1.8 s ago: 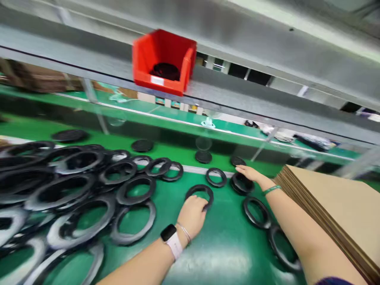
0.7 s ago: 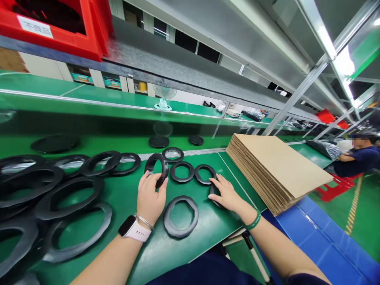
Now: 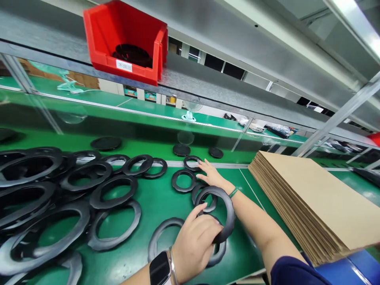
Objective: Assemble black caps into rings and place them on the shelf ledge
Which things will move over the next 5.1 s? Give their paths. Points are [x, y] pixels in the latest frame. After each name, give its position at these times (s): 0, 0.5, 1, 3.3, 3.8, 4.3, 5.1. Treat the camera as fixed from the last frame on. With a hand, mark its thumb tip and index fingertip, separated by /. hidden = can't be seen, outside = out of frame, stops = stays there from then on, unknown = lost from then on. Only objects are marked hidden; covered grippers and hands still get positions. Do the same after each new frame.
black plastic ring: [214, 214] [190, 185] [180, 179] hidden hidden [196, 196] [198, 192]
black plastic ring: [192, 163] [199, 176] [194, 177] stops
left hand: [209, 238]/[224, 233] [193, 197]/[195, 192] [186, 185]/[181, 182] unknown
right hand: [195, 175]/[196, 166] [196, 186]/[192, 179] [207, 231]/[183, 196] unknown

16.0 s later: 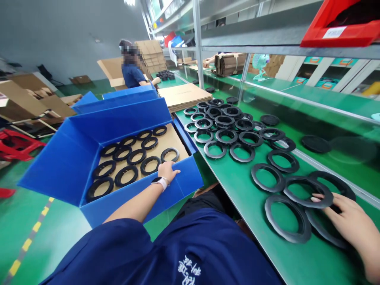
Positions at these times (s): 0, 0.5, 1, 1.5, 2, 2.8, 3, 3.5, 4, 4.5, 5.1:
black plastic ring: [308, 192] [307, 190] [310, 189] [311, 190] [308, 191] [310, 179] [307, 179] [300, 180] stops
round black cap: hidden outside outside outside outside outside outside [316, 180] [305, 182] stops
left hand: [177, 168]/[173, 165] [180, 175]/[179, 161] [266, 177]/[276, 176] [295, 204]/[308, 197] [295, 205]/[295, 197] [306, 171]/[298, 175] [304, 182]/[296, 177] [299, 193]/[295, 185] [297, 193]/[297, 177] [297, 193]/[298, 178] [298, 193]/[295, 179]
right hand: [315, 201]/[311, 198] [318, 199]/[314, 194] [340, 202]/[338, 194] [375, 207]/[376, 207] [375, 208]/[378, 209] outside outside [326, 182]/[325, 178] [314, 186]/[312, 184] [312, 187]/[311, 183] [312, 185]/[308, 185]

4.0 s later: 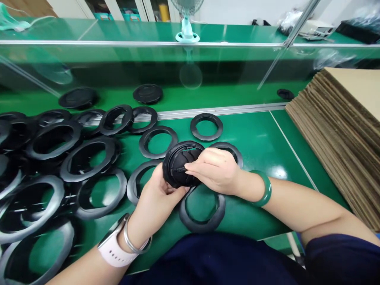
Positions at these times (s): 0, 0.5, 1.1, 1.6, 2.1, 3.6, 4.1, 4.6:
black plastic ring: [184, 165] [184, 164] [185, 165] [184, 164] [187, 163] [183, 174] [175, 181] [198, 130]
black plastic ring: [148, 183] [148, 183] [148, 183] [148, 183] [148, 183] [148, 183] [148, 183] [158, 183]
round black cap: [186, 165] [186, 165] [187, 165] [186, 165] [187, 164] [183, 175] [178, 181] [200, 130]
left hand: [191, 185]/[179, 161] [192, 185]/[180, 162] [192, 185]/[180, 166] [187, 184]/[176, 166] [190, 184]/[177, 164] [179, 176]/[174, 162] [182, 182]/[175, 166] [181, 189]/[169, 195]
right hand: [191, 171]/[188, 170] [192, 170]/[187, 170] [190, 168]/[189, 168] [192, 168]/[183, 161] [191, 165]/[186, 151] [186, 177]/[188, 158] [188, 176]/[193, 157] [211, 130]/[212, 122]

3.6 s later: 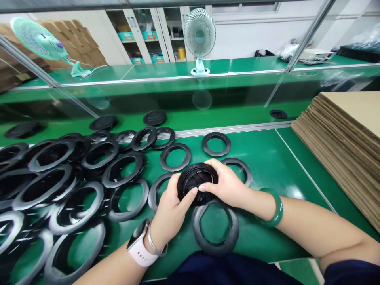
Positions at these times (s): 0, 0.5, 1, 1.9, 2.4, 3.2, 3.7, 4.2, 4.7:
black plastic ring: [198, 184] [184, 192] [199, 150] [209, 115] [204, 120] stops
black plastic ring: [166, 193] [166, 193] [175, 193] [195, 186] [189, 180] [196, 179] [195, 174] stops
round black cap: [198, 184] [184, 193] [200, 151] [209, 115] [204, 119] stops
round black cap: [278, 114] [278, 114] [278, 114] [278, 114] [266, 112] [239, 125] [189, 179] [198, 174] [199, 175]
left hand: [193, 187]/[189, 174] [196, 191]/[190, 177] [194, 200]/[184, 204] [184, 173]/[189, 183] [176, 166]/[186, 171] [196, 192]/[196, 186] [201, 190]/[196, 173] stops
right hand: [199, 188]/[201, 170] [201, 187]/[205, 170] [220, 147]/[222, 140] [215, 126]/[212, 115] [267, 113]/[267, 109] [242, 120]/[241, 119] [195, 175]/[194, 171] [199, 176]/[198, 175] [200, 175]/[198, 176]

